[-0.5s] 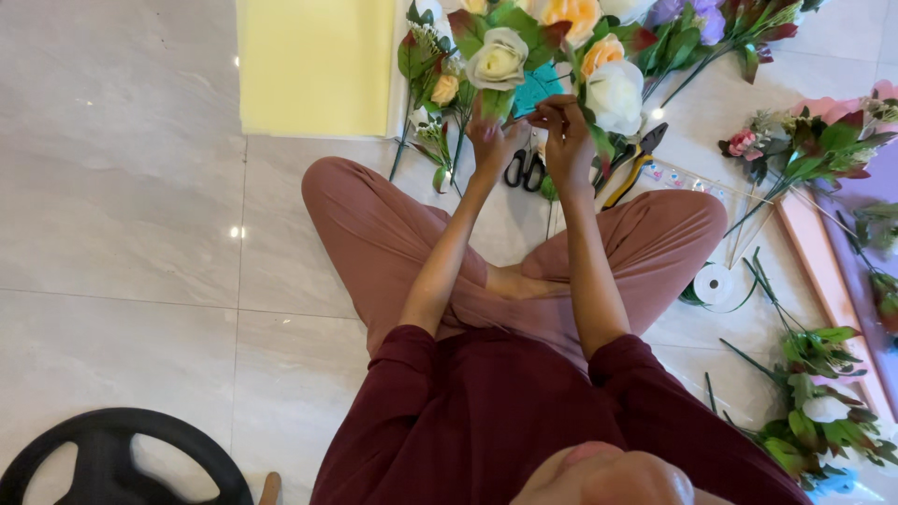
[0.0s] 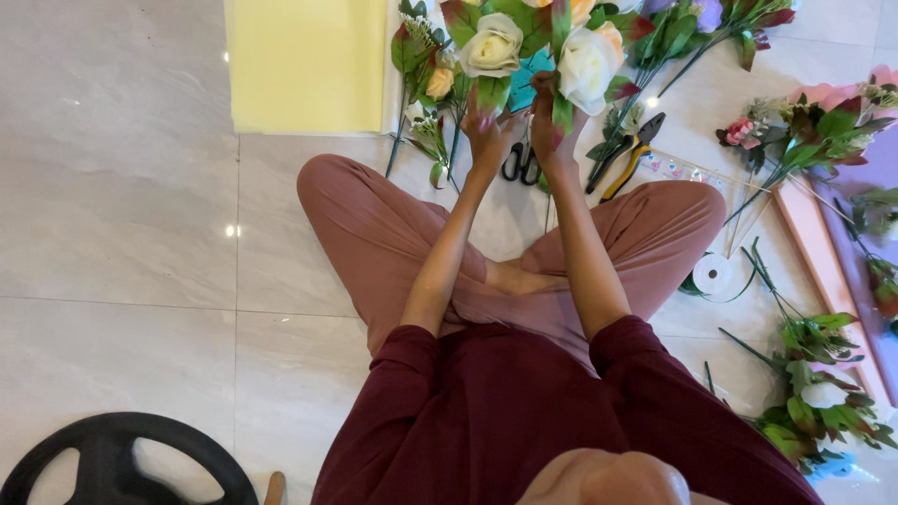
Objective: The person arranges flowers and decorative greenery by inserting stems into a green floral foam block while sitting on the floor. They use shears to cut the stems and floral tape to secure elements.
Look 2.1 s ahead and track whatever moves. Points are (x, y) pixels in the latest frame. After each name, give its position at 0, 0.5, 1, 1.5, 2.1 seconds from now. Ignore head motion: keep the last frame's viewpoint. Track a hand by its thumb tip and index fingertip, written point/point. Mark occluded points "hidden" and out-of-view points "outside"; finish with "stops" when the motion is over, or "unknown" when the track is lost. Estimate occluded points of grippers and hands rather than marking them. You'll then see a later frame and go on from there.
left hand: (542, 101)/(500, 60) (533, 99)/(481, 59) (542, 105)/(521, 64) (542, 100)/(517, 58) (545, 101)/(525, 61)
right hand: (544, 75)/(534, 88) (517, 95)/(521, 76) (537, 75)/(567, 49) (525, 74)/(549, 61) (520, 106)/(547, 82)

